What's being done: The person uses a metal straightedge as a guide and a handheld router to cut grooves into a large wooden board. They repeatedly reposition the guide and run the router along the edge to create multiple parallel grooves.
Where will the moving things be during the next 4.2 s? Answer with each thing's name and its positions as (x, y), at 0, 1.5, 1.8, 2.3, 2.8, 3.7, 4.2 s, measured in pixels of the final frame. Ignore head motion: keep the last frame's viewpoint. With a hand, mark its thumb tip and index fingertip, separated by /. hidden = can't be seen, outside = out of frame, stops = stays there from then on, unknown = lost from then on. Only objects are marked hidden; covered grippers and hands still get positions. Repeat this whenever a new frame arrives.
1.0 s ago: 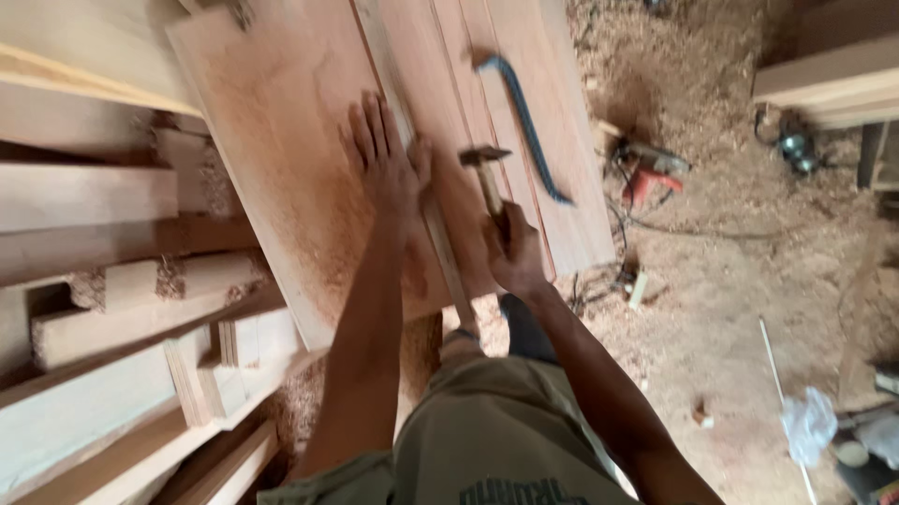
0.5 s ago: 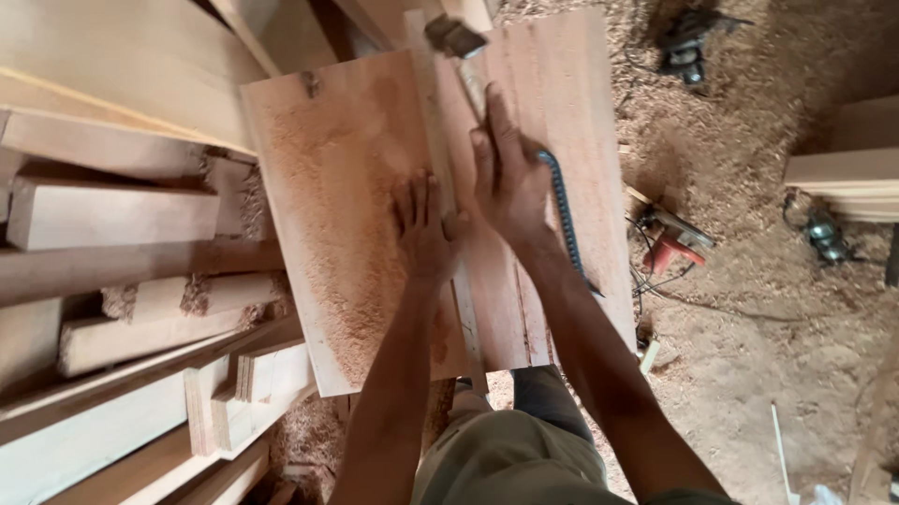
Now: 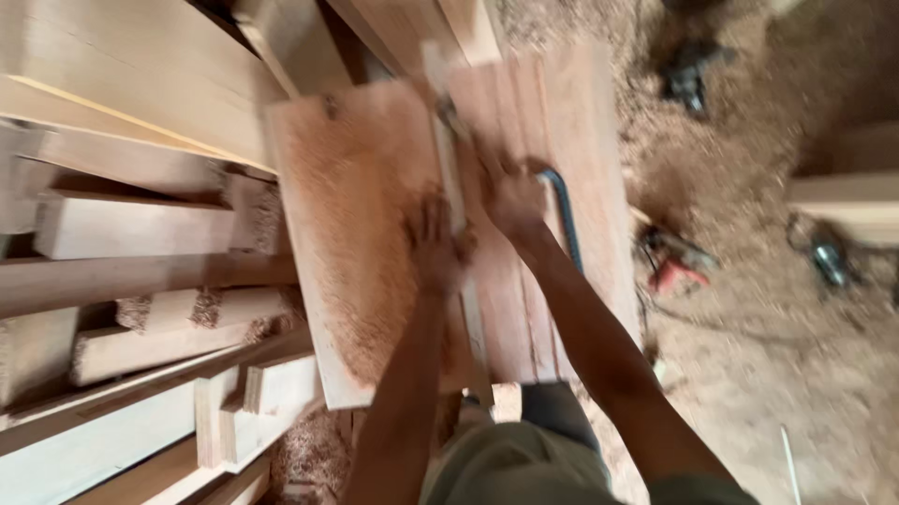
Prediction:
wooden-handled hammer: (465, 136) (412, 208) (412, 208) (412, 208) (412, 208) hidden hidden
small silver and black handheld router: hidden hidden hidden hidden (599, 179) (599, 179) (608, 218)
left hand: (473, 233)/(444, 199) (469, 221)/(468, 197) (480, 227)/(479, 202) (465, 227)/(455, 205) (376, 234)/(367, 223) (486, 165)/(449, 152) (502, 157)/(458, 140)
right hand: (483, 179)/(480, 142) (522, 112)/(514, 99) (538, 379)/(528, 368) (586, 272)/(603, 258) (632, 196)/(652, 188) (614, 159)/(617, 173) (612, 203)/(599, 211)

